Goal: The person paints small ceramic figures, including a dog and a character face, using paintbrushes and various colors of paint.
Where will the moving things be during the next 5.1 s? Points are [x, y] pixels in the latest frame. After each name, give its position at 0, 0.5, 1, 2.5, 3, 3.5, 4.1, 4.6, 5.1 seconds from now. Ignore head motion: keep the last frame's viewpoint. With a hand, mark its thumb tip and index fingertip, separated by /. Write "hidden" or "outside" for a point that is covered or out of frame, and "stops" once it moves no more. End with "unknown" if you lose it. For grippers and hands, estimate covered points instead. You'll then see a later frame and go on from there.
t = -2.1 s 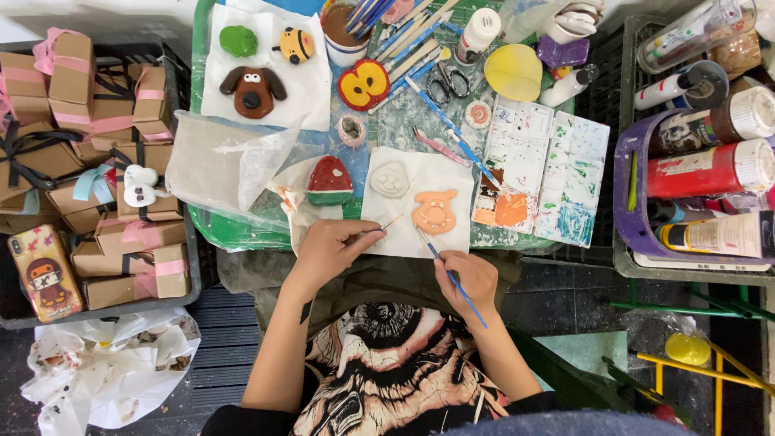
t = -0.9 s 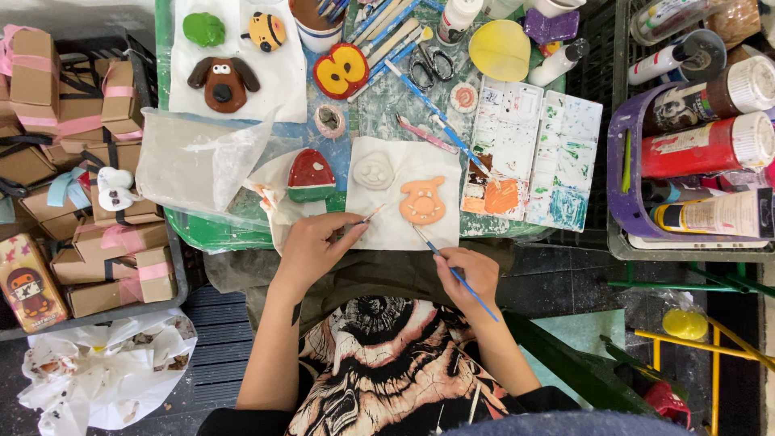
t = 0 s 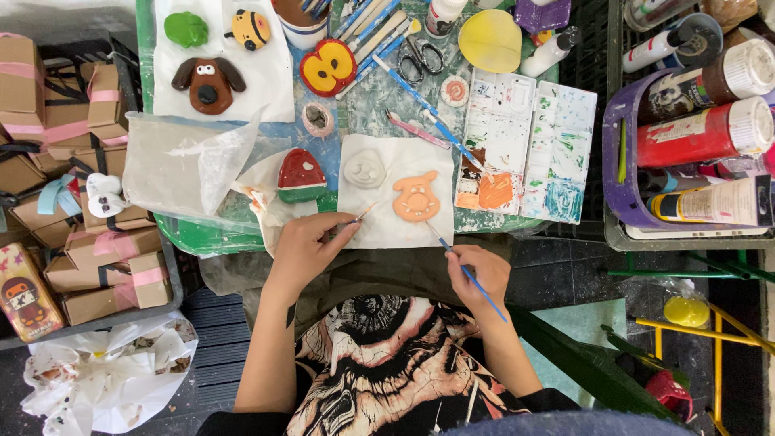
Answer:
blue paintbrush: [466, 271] [472, 268] [462, 275] [525, 269] [518, 249] [504, 251] [536, 237] [528, 238] [494, 248]
right hand: [448, 250]/[461, 259] [455, 246]/[467, 255] [445, 254]/[457, 262] [505, 237]/[517, 235] [487, 233]/[491, 231] [479, 235]/[483, 234] [517, 222]/[520, 218] [511, 224]/[507, 218] [473, 239]/[471, 236]

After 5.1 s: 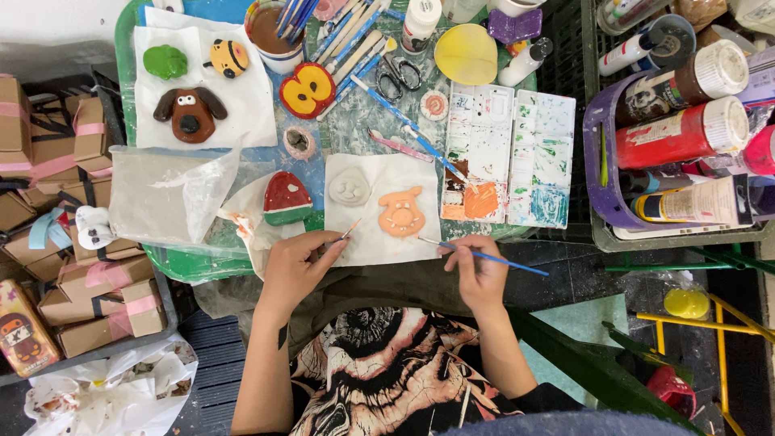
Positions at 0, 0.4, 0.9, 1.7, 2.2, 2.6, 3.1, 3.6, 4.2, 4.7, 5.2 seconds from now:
blue paintbrush: [483, 256] [467, 266] [490, 254] [476, 265] [473, 262] [514, 255] [555, 249] [463, 188] [415, 185] [419, 175] [459, 161]
thin blue paintbrush: [332, 243] [331, 242] [331, 242] [331, 242] [331, 244] [331, 247] [301, 271] [290, 249] [292, 243] [296, 253] [298, 249]
left hand: [342, 243]/[338, 235] [341, 242]/[337, 235] [342, 242]/[338, 235] [342, 243]/[339, 236] [342, 244]/[339, 236] [340, 247]/[336, 239] [310, 270]/[307, 259] [288, 258]/[291, 238] [301, 248]/[304, 231] [294, 263]/[302, 247] [293, 265]/[303, 246]
right hand: [461, 247]/[459, 245] [447, 254]/[444, 250] [472, 241]/[469, 237] [458, 252]/[452, 249] [458, 247]/[452, 244] [491, 236]/[485, 231] [537, 224]/[539, 219] [435, 194]/[433, 193] [394, 196]/[394, 192] [396, 187]/[397, 183] [432, 166]/[427, 165]

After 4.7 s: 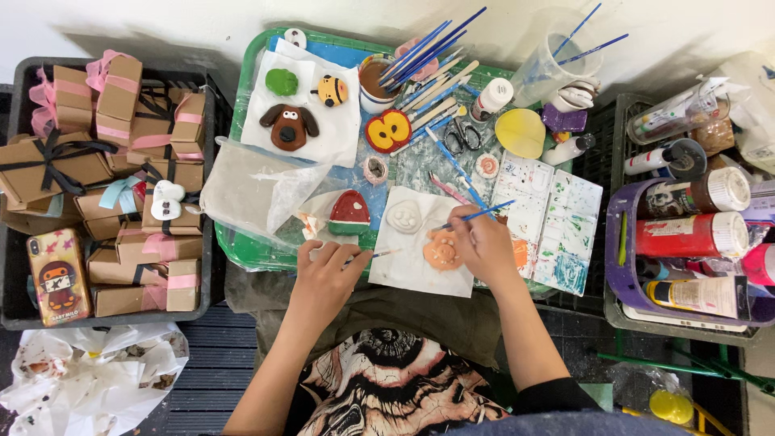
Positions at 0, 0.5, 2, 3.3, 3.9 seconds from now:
blue paintbrush: [476, 214] [511, 211] [567, 275] [536, 309] [535, 305]
thin blue paintbrush: [358, 258] [359, 255] [334, 235] stops
left hand: [354, 266]/[367, 253] [353, 268]/[367, 253] [349, 233]/[337, 220] [443, 275]/[468, 232] [462, 280]/[457, 208]
right hand: [454, 221]/[455, 218] [487, 210]/[482, 209] [548, 266]/[543, 260] [525, 292]/[532, 283] [522, 293]/[527, 283]

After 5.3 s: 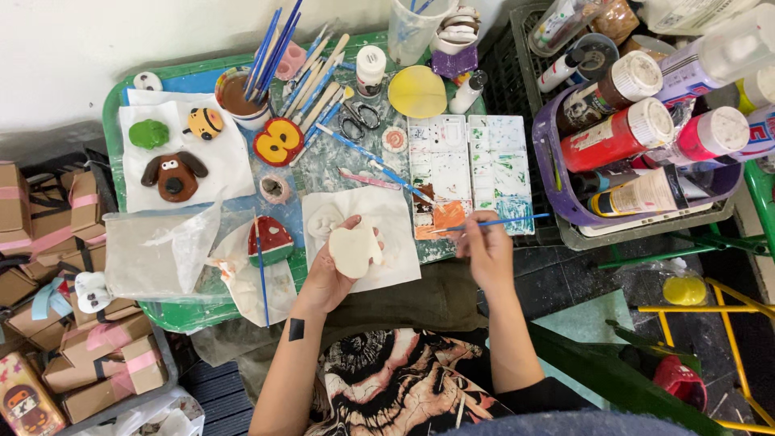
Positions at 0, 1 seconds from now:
blue paintbrush: [490, 223] [479, 267]
right hand: [470, 222]/[466, 222] [449, 255]/[451, 251]

